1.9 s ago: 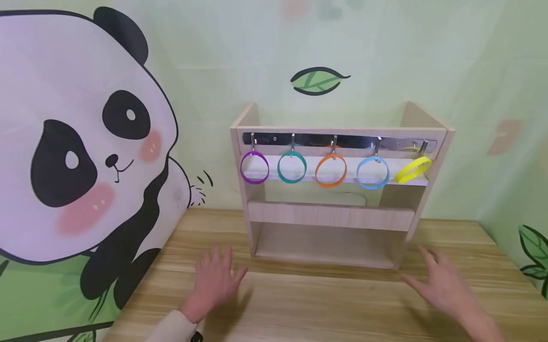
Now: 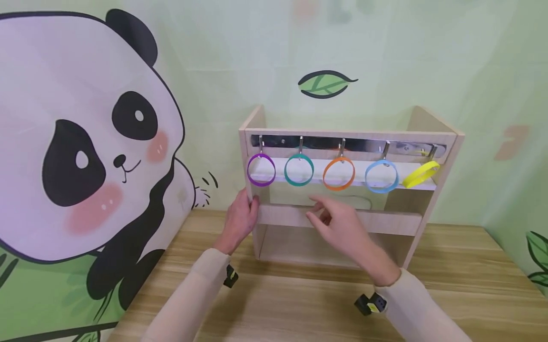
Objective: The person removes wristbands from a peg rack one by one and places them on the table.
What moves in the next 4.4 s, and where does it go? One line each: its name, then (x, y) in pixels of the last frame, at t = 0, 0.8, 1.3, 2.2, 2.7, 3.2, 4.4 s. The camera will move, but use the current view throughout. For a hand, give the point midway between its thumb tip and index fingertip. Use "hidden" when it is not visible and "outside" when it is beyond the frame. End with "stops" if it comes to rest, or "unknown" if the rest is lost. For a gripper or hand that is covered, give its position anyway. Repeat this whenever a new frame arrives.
purple wristband: (261, 170) (261, 170) (261, 170) (263, 171) (261, 172) (267, 187) (303, 236)
right hand: (302, 205) (275, 173) (269, 168) (268, 166) (268, 164) (272, 171) (301, 221)

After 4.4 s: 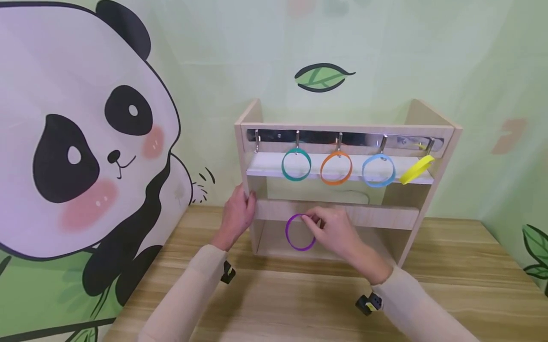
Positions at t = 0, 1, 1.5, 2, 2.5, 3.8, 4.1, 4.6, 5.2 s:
purple wristband: (301, 232) (301, 272) (292, 283) (286, 280) (282, 280) stops
right hand: (298, 216) (298, 253) (289, 263) (283, 261) (282, 263) (296, 226) (299, 208) (301, 180) (299, 163)

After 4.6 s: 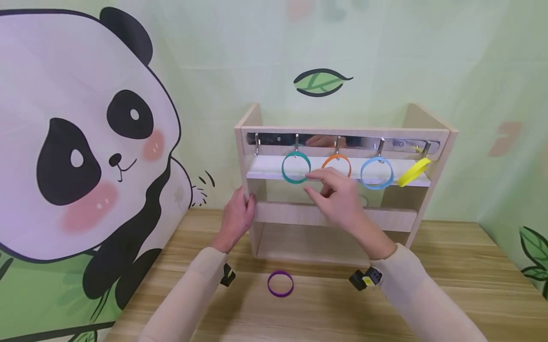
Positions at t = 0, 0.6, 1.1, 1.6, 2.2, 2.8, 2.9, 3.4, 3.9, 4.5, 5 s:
teal wristband: (295, 167) (295, 167) (296, 168) (297, 170) (298, 174) (304, 190) (305, 194) (309, 221) (314, 246) (316, 270) (316, 283)
right hand: (300, 182) (299, 166) (297, 160) (298, 158) (299, 158) (304, 175) (304, 179) (306, 205) (309, 228) (310, 249) (308, 259)

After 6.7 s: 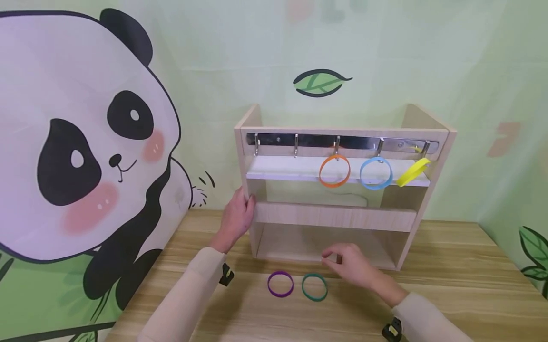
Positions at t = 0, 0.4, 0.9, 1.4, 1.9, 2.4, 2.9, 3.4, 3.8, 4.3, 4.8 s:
orange wristband: (335, 171) (335, 171) (335, 171) (335, 171) (335, 171) (330, 172) (334, 176) (337, 179) (339, 190) (343, 211) (349, 230)
right hand: (315, 252) (320, 234) (328, 210) (336, 180) (335, 161) (332, 158) (333, 158) (336, 161) (339, 171) (340, 193) (345, 211)

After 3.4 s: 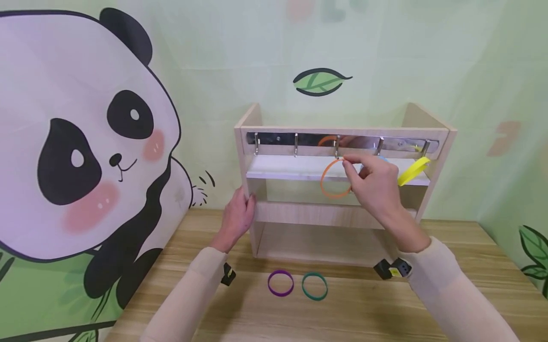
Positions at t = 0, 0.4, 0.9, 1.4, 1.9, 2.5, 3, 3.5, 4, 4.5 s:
orange wristband: (337, 179) (339, 190) (342, 210) (349, 229) (352, 252) (355, 274) (354, 289) (351, 290) (347, 290) (346, 290)
right hand: (336, 160) (338, 171) (340, 192) (344, 210) (345, 231) (345, 254) (343, 266) (338, 268) (334, 268) (337, 265)

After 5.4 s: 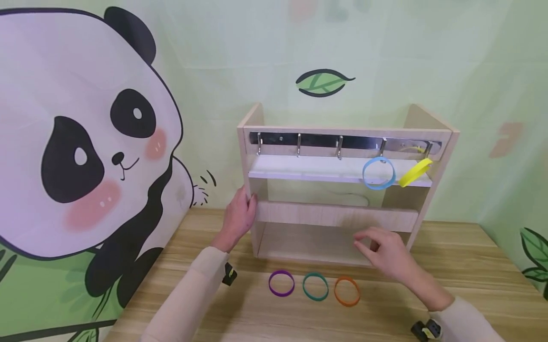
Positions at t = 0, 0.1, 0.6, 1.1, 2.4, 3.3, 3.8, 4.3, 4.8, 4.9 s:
light blue wristband: (378, 174) (378, 174) (378, 174) (378, 174) (377, 175) (380, 179) (383, 187) (386, 203) (390, 228) (389, 233)
right hand: (345, 237) (346, 233) (357, 207) (369, 183) (370, 161) (375, 161) (378, 169) (379, 185) (380, 209) (379, 214)

